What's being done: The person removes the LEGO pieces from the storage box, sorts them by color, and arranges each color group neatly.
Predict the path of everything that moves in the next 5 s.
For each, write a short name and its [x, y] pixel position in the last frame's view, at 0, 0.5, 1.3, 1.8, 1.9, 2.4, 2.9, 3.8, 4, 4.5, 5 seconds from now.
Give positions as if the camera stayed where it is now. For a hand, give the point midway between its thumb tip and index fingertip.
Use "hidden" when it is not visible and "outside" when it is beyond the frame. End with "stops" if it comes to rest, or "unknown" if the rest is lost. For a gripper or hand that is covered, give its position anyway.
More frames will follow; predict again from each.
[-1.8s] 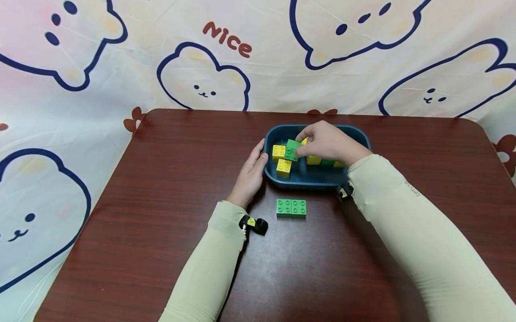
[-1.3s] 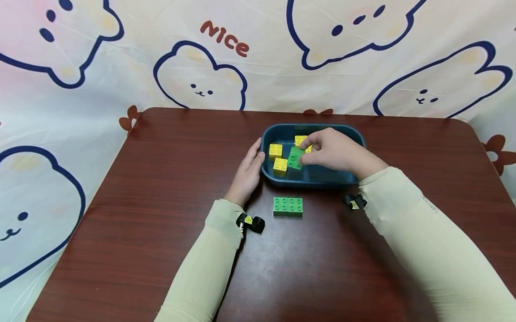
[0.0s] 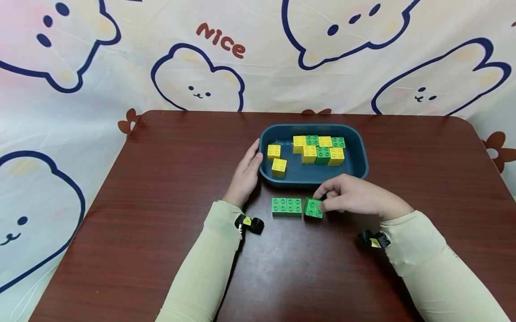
right hand: [312, 204] [311, 211] [309, 209] [308, 205] [308, 203] [306, 202] [312, 190] [320, 153] [318, 151] [311, 142] [303, 143]

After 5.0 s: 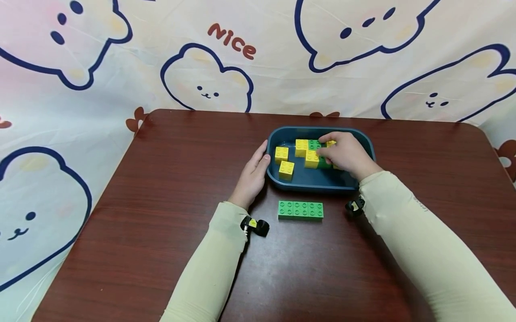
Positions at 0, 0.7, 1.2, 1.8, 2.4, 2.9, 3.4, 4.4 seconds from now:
green square LEGO brick: [314, 145] [314, 145] [310, 145] [309, 145] [310, 145] [313, 143] [319, 154] [331, 188]
right hand: [312, 146] [309, 143] [307, 145] [307, 144] [308, 146] [311, 141] [316, 152] [330, 188]

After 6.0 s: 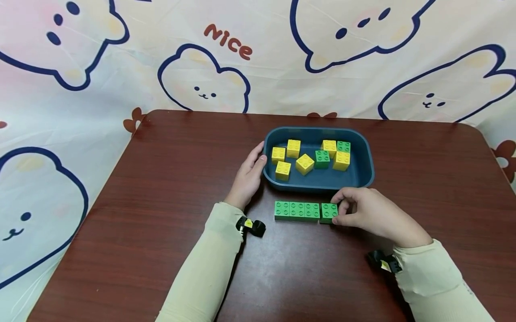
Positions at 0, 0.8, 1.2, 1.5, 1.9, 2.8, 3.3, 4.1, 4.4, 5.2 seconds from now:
right hand: [326, 212] [325, 213] [325, 213] [324, 212] [324, 213] [324, 209] [326, 182] [317, 158] stops

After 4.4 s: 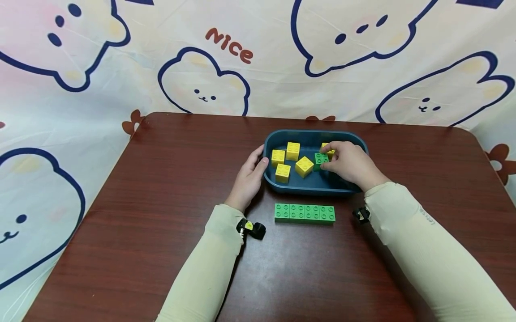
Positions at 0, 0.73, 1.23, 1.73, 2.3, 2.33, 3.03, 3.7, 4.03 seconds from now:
green square LEGO brick: [321, 161] [322, 164] [323, 163] [328, 167] [338, 181] [338, 182] [351, 199] [346, 211] [344, 213]
right hand: [316, 160] [317, 162] [320, 162] [326, 164] [338, 181] [339, 182] [353, 200] [344, 211] [340, 214]

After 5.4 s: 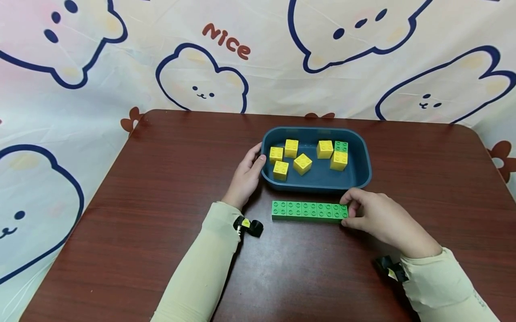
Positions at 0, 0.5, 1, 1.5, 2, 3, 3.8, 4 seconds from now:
right hand: [336, 214] [337, 207] [343, 186] [350, 164] [347, 151] [338, 146] stops

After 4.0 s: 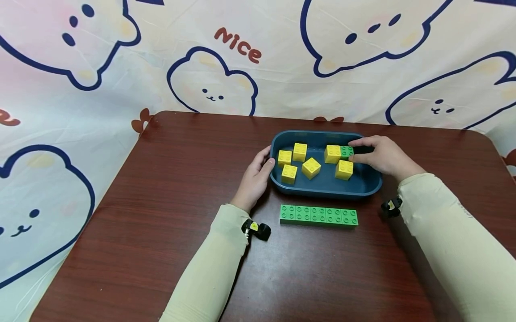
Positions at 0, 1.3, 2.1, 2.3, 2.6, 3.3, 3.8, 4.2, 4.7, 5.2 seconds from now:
green square LEGO brick: [347, 152] [360, 154] [371, 178] [371, 186] [371, 203] [372, 214] [367, 218] stops
right hand: [344, 151] [359, 152] [372, 177] [371, 186] [371, 202] [371, 214] [363, 219] stops

